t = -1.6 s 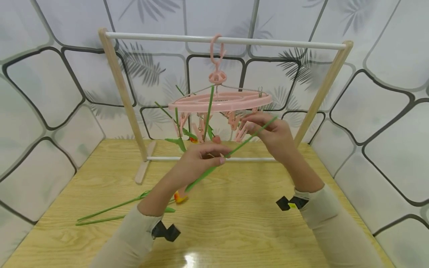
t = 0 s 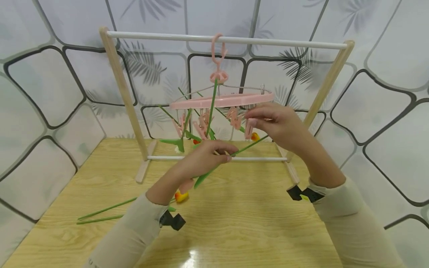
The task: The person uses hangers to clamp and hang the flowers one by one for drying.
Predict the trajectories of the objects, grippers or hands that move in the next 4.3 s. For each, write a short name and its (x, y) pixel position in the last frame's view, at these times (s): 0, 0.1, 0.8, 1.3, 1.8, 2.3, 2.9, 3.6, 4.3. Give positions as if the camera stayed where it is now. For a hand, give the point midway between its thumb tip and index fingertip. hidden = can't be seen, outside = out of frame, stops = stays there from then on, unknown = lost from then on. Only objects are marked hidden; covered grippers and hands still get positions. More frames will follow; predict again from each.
pink tulip: (228, 157) (227, 157) (232, 154) (234, 151) (234, 151) (231, 150) stops
left hand: (235, 155) (236, 151) (242, 146) (243, 142) (241, 143) (238, 141) (233, 141) (206, 155) (151, 186)
right hand: (246, 120) (244, 122) (240, 128) (240, 127) (238, 128) (237, 129) (241, 129) (259, 138) (264, 115)

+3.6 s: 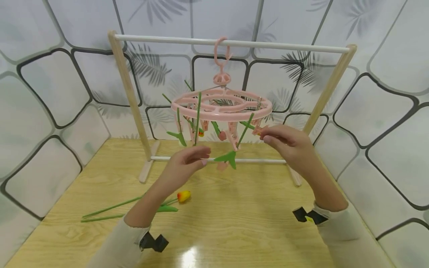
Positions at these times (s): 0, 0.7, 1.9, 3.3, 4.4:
red and yellow tulip: (125, 215) (125, 215) (137, 213) (170, 210) (196, 203)
left hand: (209, 154) (154, 185) (136, 213) (173, 210) (198, 203)
right hand: (262, 138) (267, 115) (252, 119) (226, 124) (221, 123)

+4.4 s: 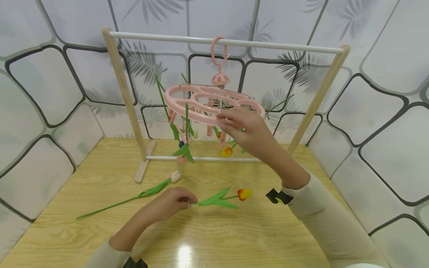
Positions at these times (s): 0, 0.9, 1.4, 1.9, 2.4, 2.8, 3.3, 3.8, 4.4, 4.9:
red and yellow tulip: (192, 204) (221, 176) (222, 177) (230, 177) (252, 158) (237, 164) (231, 168) (229, 169) (227, 172) (233, 182)
left hand: (194, 203) (217, 178) (221, 179) (221, 170) (222, 170) (227, 167) (230, 167) (230, 167) (231, 168) (237, 177)
right hand: (218, 123) (220, 175) (221, 178) (227, 176) (249, 162) (236, 162) (230, 157) (229, 160) (244, 148) (240, 139)

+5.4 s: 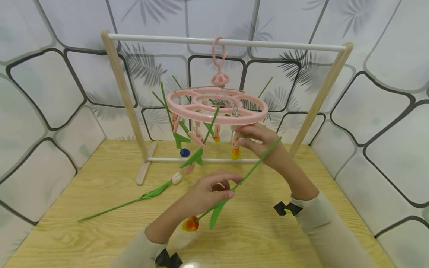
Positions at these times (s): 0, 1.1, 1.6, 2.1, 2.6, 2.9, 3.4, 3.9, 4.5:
red and yellow tulip: (235, 188) (240, 174) (240, 163) (235, 179) (235, 163) (236, 162) stops
left hand: (238, 186) (243, 173) (240, 164) (235, 178) (237, 161) (238, 158) (241, 154) stops
right hand: (237, 139) (240, 135) (244, 133) (248, 133) (244, 135) (242, 137) stops

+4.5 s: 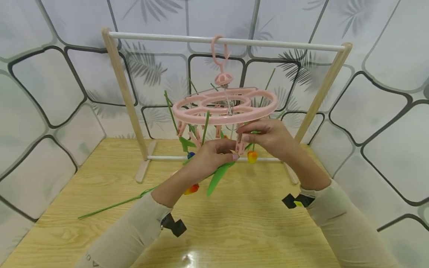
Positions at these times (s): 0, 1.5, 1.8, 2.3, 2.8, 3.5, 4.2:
pink round clip hanger: (225, 106) (222, 106) (219, 106) (215, 106) stops
red and yellow tulip: (235, 156) (233, 156) (232, 156) (231, 156) (229, 148) stops
left hand: (240, 150) (237, 150) (236, 149) (232, 152) (219, 153) (176, 176) (128, 196)
right hand: (240, 135) (238, 137) (242, 135) (258, 137) (262, 124) (253, 122) (251, 123)

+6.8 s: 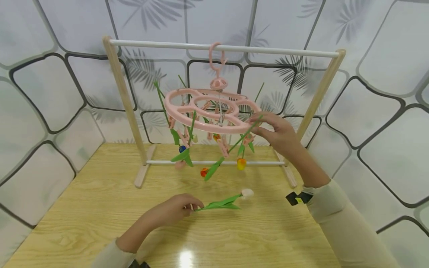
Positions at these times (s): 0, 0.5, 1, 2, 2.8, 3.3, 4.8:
white tulip: (195, 210) (208, 200) (222, 190) (226, 182) (228, 179) (239, 170) (231, 170)
left hand: (198, 209) (211, 202) (220, 193) (223, 188) (223, 184) (225, 187) (231, 173)
right hand: (252, 127) (268, 157) (237, 186) (225, 185) (228, 184) (237, 175) (232, 167)

